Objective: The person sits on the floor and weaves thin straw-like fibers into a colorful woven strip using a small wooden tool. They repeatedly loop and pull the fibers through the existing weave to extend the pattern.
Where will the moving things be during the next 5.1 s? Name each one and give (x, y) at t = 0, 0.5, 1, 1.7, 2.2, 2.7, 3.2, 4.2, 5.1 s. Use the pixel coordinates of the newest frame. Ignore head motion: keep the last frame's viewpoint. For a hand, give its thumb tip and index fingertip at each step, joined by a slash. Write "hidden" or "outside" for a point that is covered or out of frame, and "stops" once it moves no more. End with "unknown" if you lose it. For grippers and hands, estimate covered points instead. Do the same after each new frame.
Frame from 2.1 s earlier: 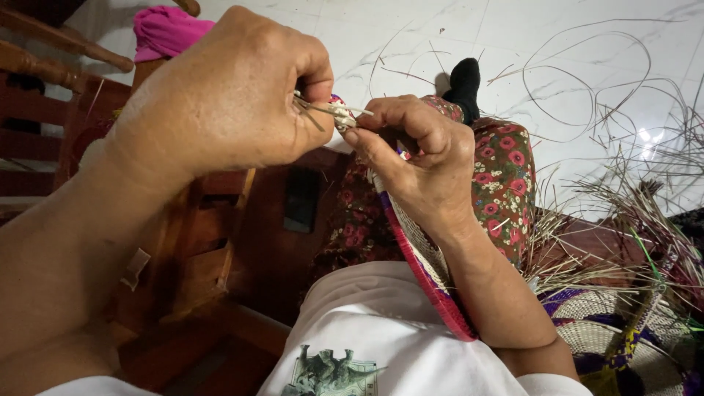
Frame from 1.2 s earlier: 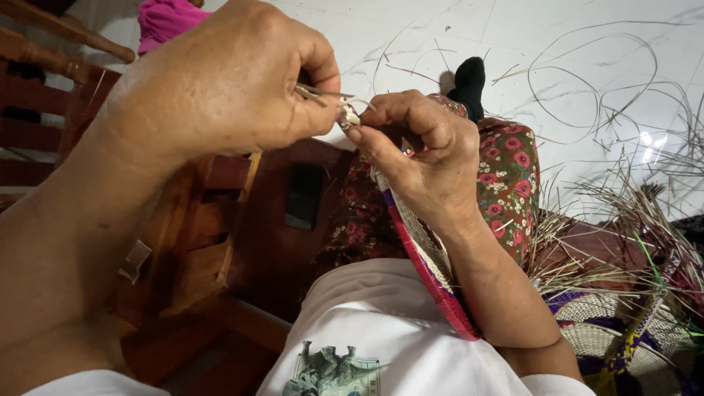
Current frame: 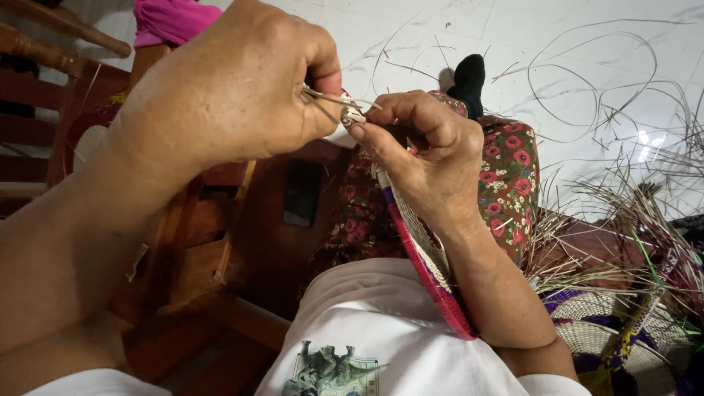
round woven straw fan with pink rim and braided handle: (421, 246) (420, 245) (422, 244) (420, 245) (418, 244) (419, 244) (417, 244) (409, 242) (406, 209)
small pointed wooden tool: hidden hidden (382, 115) (380, 115) (378, 119) (379, 116) (384, 129) (395, 156) (484, 218)
thin pale straw strands: (328, 98) (329, 96) (321, 88) (292, 120) (279, 125) (290, 128) (293, 114) (321, 101) (406, 129)
left hand: (332, 107)/(327, 104) (325, 104)/(327, 103) (343, 105)/(340, 93) (346, 108)/(331, 96) (337, 106)/(321, 96) (343, 109)/(328, 98) (352, 118)/(345, 105) (356, 116)/(360, 96) (429, 158)/(446, 132)
right hand: (354, 125)/(376, 123) (352, 123)/(370, 116) (358, 122)/(378, 113) (354, 129)/(363, 114) (353, 128)/(360, 120) (352, 127)/(362, 118) (358, 128)/(368, 117) (384, 156)/(387, 159) (455, 185)/(448, 183)

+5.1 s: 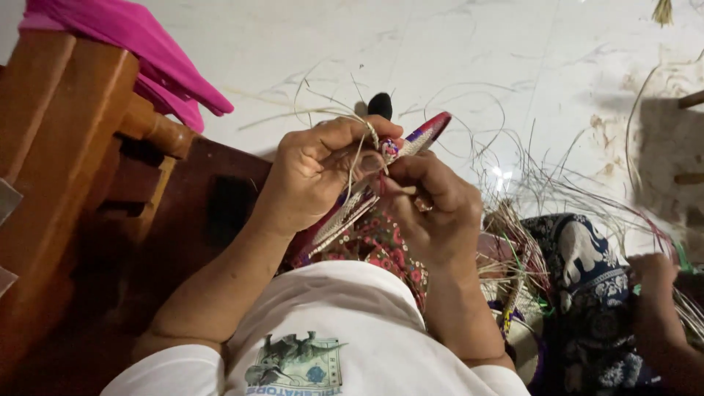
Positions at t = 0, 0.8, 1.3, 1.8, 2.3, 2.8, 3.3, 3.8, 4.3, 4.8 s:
round woven straw fan with pink rim and braided handle: (361, 200) (350, 244) (337, 248) (342, 254) (344, 254) (342, 264) (328, 262) (339, 263) (352, 267) (346, 270)
thin pale straw strands: (361, 132) (336, 173) (310, 170) (376, 188) (378, 180) (342, 168) (337, 167) (351, 195) (365, 192) (350, 187)
left hand: (379, 156)/(394, 134) (363, 189)/(371, 174) (348, 189)/(346, 170) (358, 190)/(352, 176) (361, 200)/(357, 183) (343, 185)/(347, 194) (340, 196)/(338, 189) (339, 212)/(348, 202) (346, 216)/(353, 199) (348, 216)/(343, 207)
right hand: (398, 180)/(392, 178) (375, 200)/(382, 181) (366, 210)/(368, 191) (389, 210)/(381, 191) (391, 193)/(381, 187) (368, 197)/(368, 202) (351, 217)/(363, 208) (344, 215)/(347, 213) (378, 207)/(378, 211) (374, 213)/(373, 223)

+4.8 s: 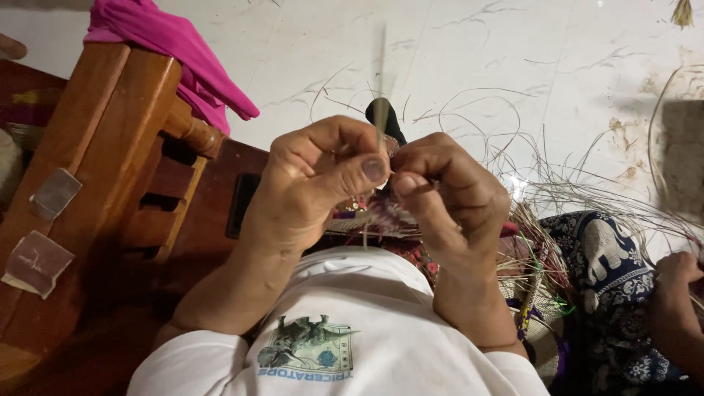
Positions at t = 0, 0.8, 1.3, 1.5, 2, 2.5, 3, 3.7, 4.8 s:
round woven straw fan with pink rim and braided handle: (380, 222) (370, 224) (379, 219) (383, 220) (393, 221) (398, 226) (402, 224) (407, 227) (383, 218)
thin pale straw strands: (385, 148) (380, 166) (390, 168) (395, 167) (404, 170) (402, 165) (396, 165) (398, 159) (371, 153)
left hand: (384, 170)/(379, 165) (381, 161)/(367, 163) (382, 154)/(380, 158) (385, 149)/(383, 141) (397, 159)/(394, 151) (401, 168)/(405, 160) (403, 169)/(406, 169) (415, 184)/(410, 177) (395, 174)/(396, 171)
right hand: (405, 174)/(403, 184) (393, 189)/(382, 193) (391, 181)/(390, 185) (398, 184)/(395, 180) (413, 184)/(413, 178) (418, 191)/(410, 196) (433, 186)/(426, 182) (450, 183)/(444, 185) (394, 194)/(403, 173)

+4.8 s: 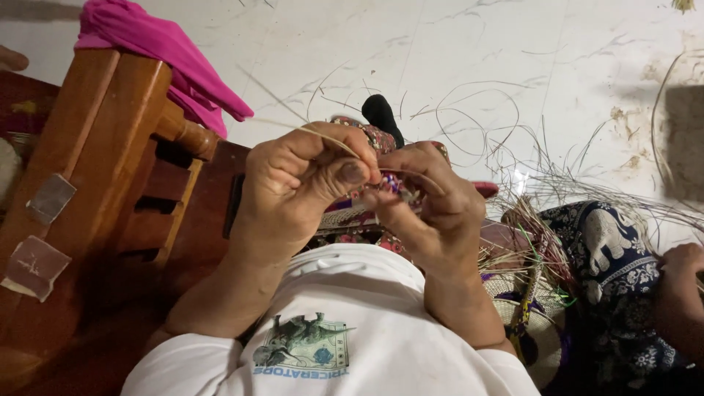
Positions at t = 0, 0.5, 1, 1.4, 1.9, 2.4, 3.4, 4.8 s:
round woven straw fan with pink rim and braided handle: (361, 213) (356, 221) (370, 213) (389, 194) (400, 192) (405, 191) (435, 186) (423, 189)
small pointed wooden tool: hidden hidden hidden (518, 181) (506, 176) (500, 153) hidden (563, 168)
thin pale straw strands: (347, 148) (384, 144) (401, 145) (415, 115) (442, 121) (446, 133) (494, 162) (501, 133)
left hand: (368, 168)/(371, 166) (379, 180)/(371, 176) (393, 168)/(389, 168) (391, 147)/(385, 155) (405, 141)/(405, 141) (416, 137)/(418, 143) (457, 158)/(455, 150) (443, 145)/(445, 144)
right hand: (374, 189)/(382, 168) (375, 196)/(385, 171) (411, 174)/(404, 179) (484, 155)/(479, 166) (475, 119)/(488, 106) (474, 133)/(470, 107) (502, 164)/(521, 150) (542, 119)/(539, 127)

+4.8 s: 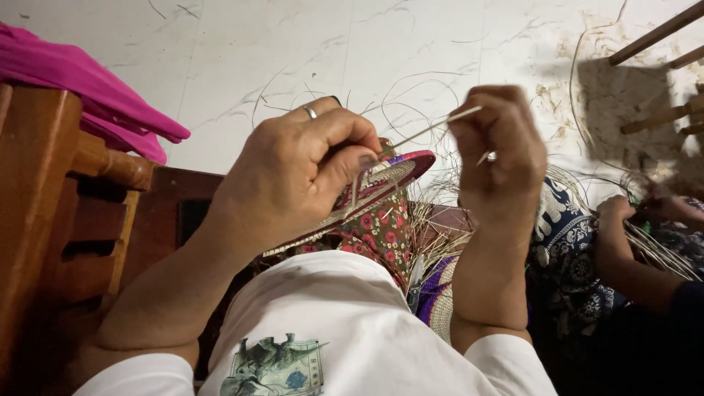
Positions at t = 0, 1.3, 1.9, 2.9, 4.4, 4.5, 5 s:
round woven straw fan with pink rim and braided handle: (357, 198) (363, 190) (360, 197) (376, 194) (339, 200) (343, 201) (343, 226)
small pointed wooden tool: (485, 157) hidden (562, 106) (443, 202) (424, 177) (416, 186) (414, 306)
thin pale straw strands: (424, 132) (409, 117) (389, 137) (394, 165) (327, 169) (321, 170) (250, 158)
left hand: (369, 152)/(371, 151) (367, 132)/(364, 129) (373, 136)/(372, 133) (383, 151)/(384, 148) (320, 140)/(321, 133) (314, 141)/(318, 134) (265, 133)/(265, 131)
right hand: (460, 113)/(459, 121) (472, 153)/(465, 149) (402, 116)/(407, 137) (396, 168)/(406, 149) (402, 185)/(397, 157) (406, 180)/(409, 166) (373, 282)/(375, 277)

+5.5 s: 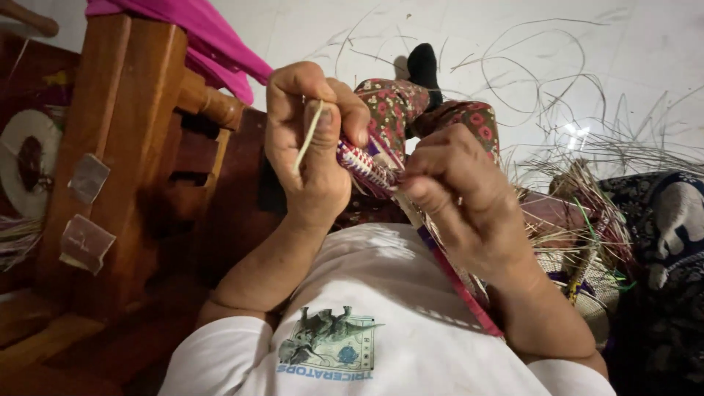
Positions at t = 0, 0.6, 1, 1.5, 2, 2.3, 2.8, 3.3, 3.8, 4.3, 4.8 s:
round woven straw fan with pink rim and braided handle: (416, 218) (381, 192) (387, 191) (388, 183) (396, 184) (399, 184) (402, 184) (407, 186) (410, 184) (417, 186) (421, 189)
small pointed wooden tool: (444, 248) (371, 170) (374, 169) (379, 169) (382, 162) (381, 165) (382, 164) (390, 165) (390, 161) (404, 156) (405, 158)
thin pale straw strands: (310, 132) (311, 161) (367, 154) (315, 123) (307, 134) (304, 133) (308, 130) (314, 128) (318, 128) (337, 128) (338, 130)
left hand: (328, 105)/(329, 101) (324, 118)/(321, 117) (330, 125)/(331, 120) (350, 156)/(360, 135) (353, 139)/(360, 139) (348, 143)/(359, 141) (348, 140)/(364, 142) (366, 144)/(369, 144) (368, 138)/(372, 136) (384, 156)/(392, 136) (384, 156)/(389, 137)
right hand: (410, 186)/(402, 184) (381, 189)/(376, 170) (384, 191)/(383, 167) (386, 190)/(386, 169) (395, 184)/(388, 163) (393, 187)/(386, 164) (400, 187)/(385, 165) (407, 192)/(395, 167) (405, 186)/(397, 162) (413, 182)/(407, 158) (418, 184)/(409, 160)

